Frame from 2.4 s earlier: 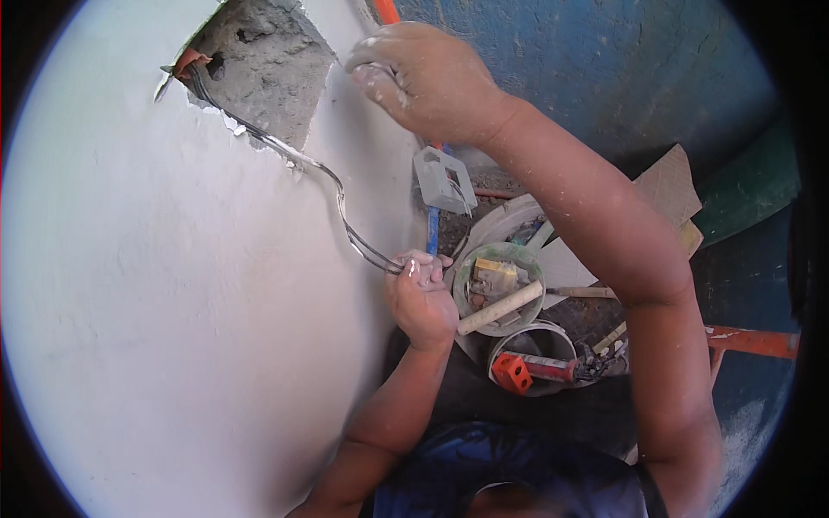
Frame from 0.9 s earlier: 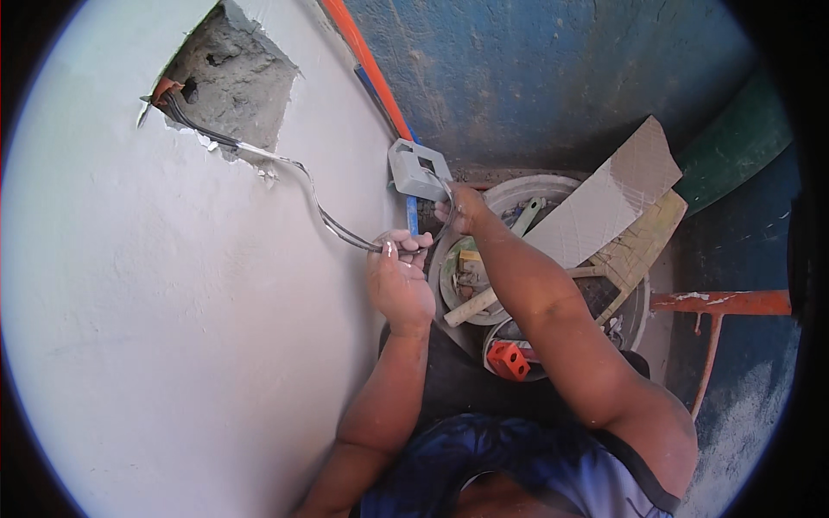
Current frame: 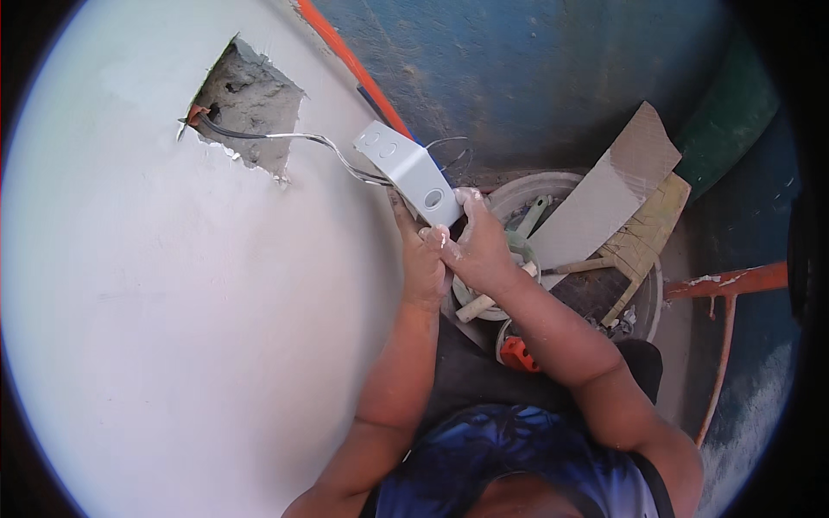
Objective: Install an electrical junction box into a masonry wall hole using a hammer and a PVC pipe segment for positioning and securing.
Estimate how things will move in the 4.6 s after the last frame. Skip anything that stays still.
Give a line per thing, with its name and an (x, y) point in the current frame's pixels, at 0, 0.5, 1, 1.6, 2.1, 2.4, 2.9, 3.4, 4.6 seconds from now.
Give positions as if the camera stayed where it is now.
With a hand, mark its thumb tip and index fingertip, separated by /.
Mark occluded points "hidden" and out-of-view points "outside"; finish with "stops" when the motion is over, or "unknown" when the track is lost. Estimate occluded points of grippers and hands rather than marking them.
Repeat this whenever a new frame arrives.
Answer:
gray plastic junction box: (407, 172) (364, 161) (257, 124) (258, 120) (251, 108) (252, 106) (242, 104) (243, 107) (259, 108)
black electrical wires: (326, 142) (312, 135) (351, 119) (336, 97) (316, 114) stops
left hand: (426, 217)/(410, 177) (373, 216)/(377, 163) (266, 150)/(286, 118) (257, 189)/(315, 128) (259, 172)/(309, 114) (263, 175)/(317, 119) (268, 168)/(314, 121) (270, 165)/(307, 130) (266, 159)/(301, 136)
right hand: (436, 231)/(449, 198) (427, 195)/(425, 150) (420, 148)/(424, 134) (342, 149)/(333, 137) (291, 153)/(313, 82) (285, 163)/(309, 72) (272, 158)/(285, 58) (259, 34)/outside (585, 286)/(581, 270)

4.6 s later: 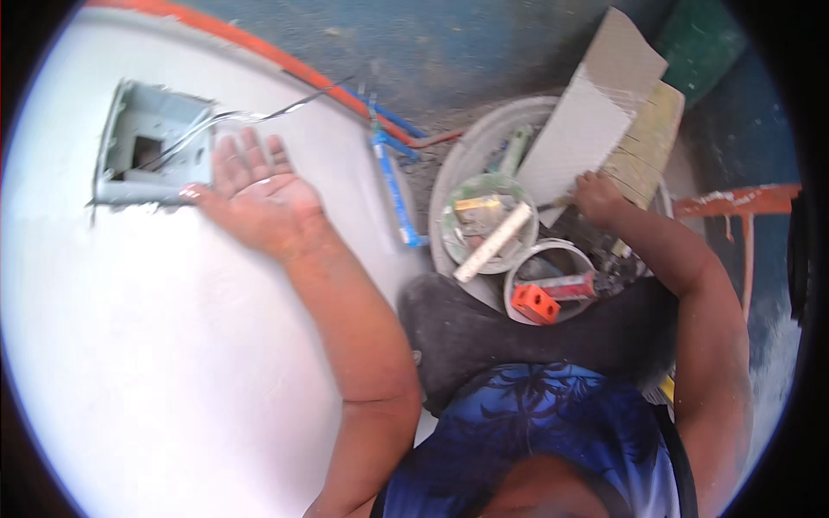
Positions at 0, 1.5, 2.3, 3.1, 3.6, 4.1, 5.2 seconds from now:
gray plastic junction box: (157, 145) (150, 164) (152, 150) (165, 132) (133, 162) (138, 169) (140, 164)
claw hammer: (566, 199) (189, 154) (200, 153) (442, 137) (460, 185) (446, 180) (418, 297)
left hand: (178, 197)/(217, 149) (219, 165)/(216, 147) (206, 164)/(212, 149) unknown
right hand: (582, 214)/(573, 197) (212, 185)/(246, 209) (195, 178)/(228, 214) (411, 150)/(423, 169) (440, 200)/(445, 221) (428, 209)/(435, 224) (401, 315)/(404, 324)

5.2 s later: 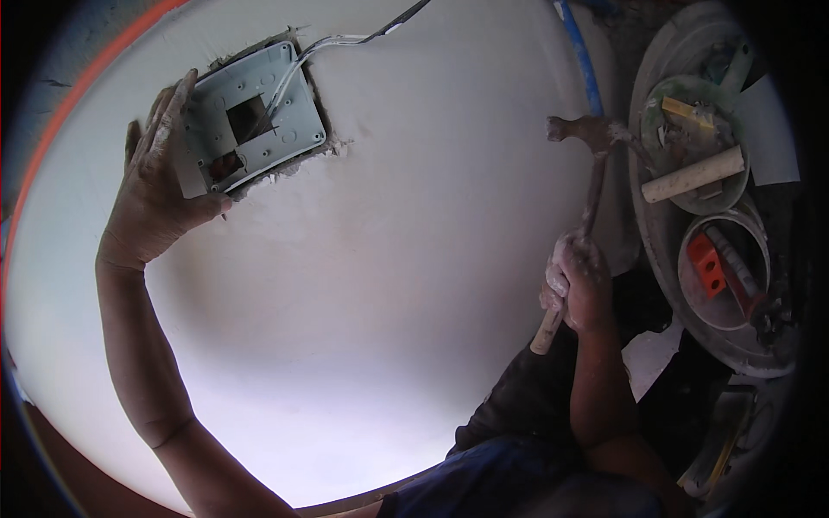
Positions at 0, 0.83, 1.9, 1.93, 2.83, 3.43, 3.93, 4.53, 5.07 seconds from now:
claw hammer: (586, 227) (608, 224) (478, 236) (473, 233) (310, 169) (266, 153) (255, 147) (572, 317) (572, 315)
left hand: (210, 197)/(197, 72) (226, 193)/(196, 77) (225, 191)/(190, 78) (225, 192)/(191, 79) (257, 189)/(143, 120) (250, 174)/(138, 120) (247, 170)/(139, 120) (206, 104)/(187, 80) (201, 92)/(198, 84)
right hand: (558, 243)/(561, 249) (582, 233)/(581, 240) (464, 269)/(472, 277) (460, 266)/(468, 275) (301, 217)/(332, 235) (259, 183)/(295, 196) (249, 175)/(291, 189) (550, 334)/(554, 353) (550, 339)/(559, 348)

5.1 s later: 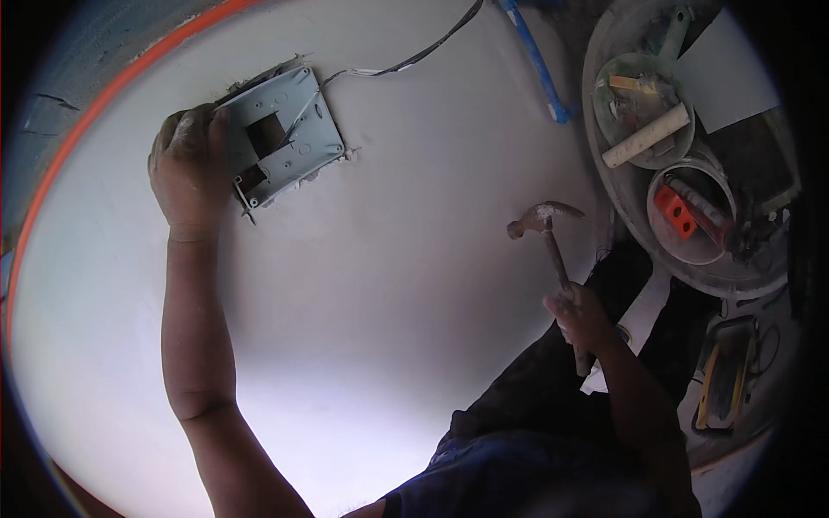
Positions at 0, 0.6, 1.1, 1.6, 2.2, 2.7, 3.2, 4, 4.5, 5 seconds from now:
gray plastic junction box: (280, 136) (284, 120) (280, 126) (286, 147) (481, 99) outside stops
claw hammer: (562, 276) (577, 260) (577, 263) (584, 272) (582, 272) (613, 277) (620, 277) (647, 267) (657, 262) (645, 253)
white PVC pipe segment with nail: (645, 136) (645, 136) (645, 136) (645, 136) (645, 136) (655, 132) (625, 150) (612, 266) (606, 284) (458, 253)
left hand: (218, 115)/(212, 109) (356, 158)/(315, 112) (279, 152)/(231, 138) (252, 187)/(222, 161) (498, 163)/(444, 148) (636, 160)/(619, 141) (622, 171)/(616, 167) (577, 280)/(581, 246) (588, 303)/(580, 270) (427, 287)/(404, 249)
right hand: (547, 299)/(557, 308) (559, 278)/(566, 282) (558, 290)/(567, 285) (562, 281)/(577, 298) (564, 284)/(574, 297) (599, 270)/(598, 285) (605, 274)/(608, 288) (636, 258)/(634, 249) (634, 264)/(641, 249) (634, 247)/(626, 239)

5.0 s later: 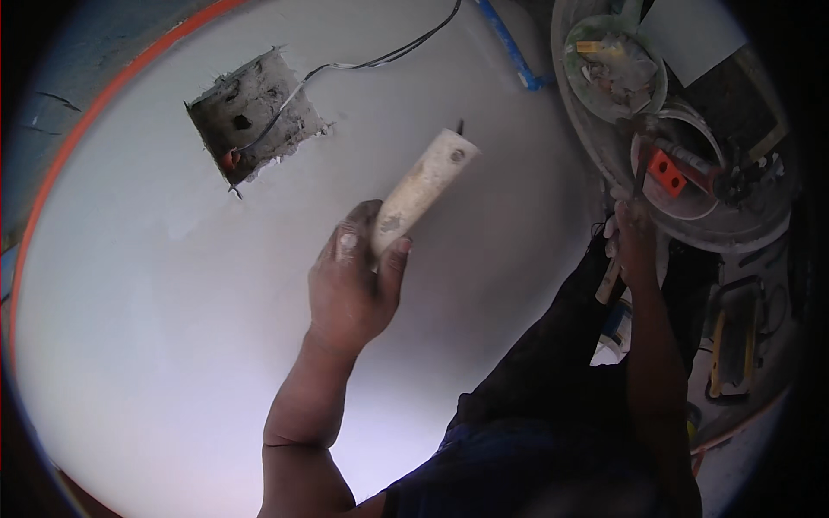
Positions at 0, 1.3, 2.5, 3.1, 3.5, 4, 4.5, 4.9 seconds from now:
claw hammer: (633, 207) (606, 195) (321, 120) (276, 116) (238, 173) (253, 136) (270, 116) (280, 130)
white PVC pipe segment with nail: (418, 194) (196, 164) (172, 142) (173, 136) (158, 140) (176, 122) (181, 121) (186, 122)
left hand: (401, 242)/(375, 206) (194, 213)/(175, 187) (155, 185)/(144, 172) (149, 179)/(141, 159) (141, 170)/(131, 172) (147, 157)/(141, 151) (151, 154)/(144, 151) (163, 153)/(154, 146)
right hand: (620, 201)/(612, 196) (598, 196)/(591, 194) (291, 155)/(314, 161) (257, 143)/(302, 156) (241, 161)/(261, 195) (250, 124)/(266, 166) (244, 139)/(274, 181) (268, 139)/(299, 177)

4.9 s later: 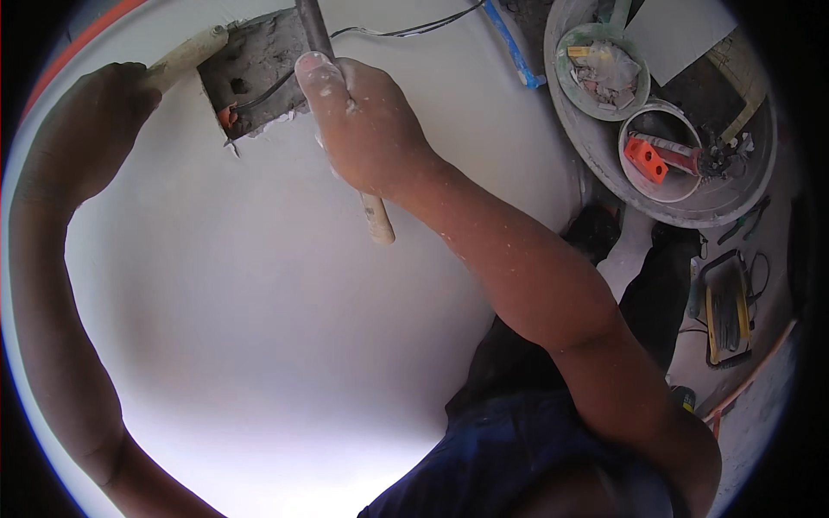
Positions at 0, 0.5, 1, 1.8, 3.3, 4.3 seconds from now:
claw hammer: (323, 52) (333, 125) (541, 167) (600, 180) (517, 175) (274, 161)
white PVC pipe segment with nail: (179, 62) (178, 66) (172, 78) (409, 26) (207, 120) (214, 112)
left hand: (143, 92)/(132, 88) (141, 95)/(134, 93) (150, 119)/(136, 111) (453, 35)/(442, 39) (205, 172)/(189, 151) (219, 147)/(202, 145)
right hand: (308, 57)/(327, 121) (282, 72)/(303, 131) (505, 189)/(525, 214) (576, 197)/(589, 214) (509, 153)/(475, 184) (270, 112)/(253, 149)

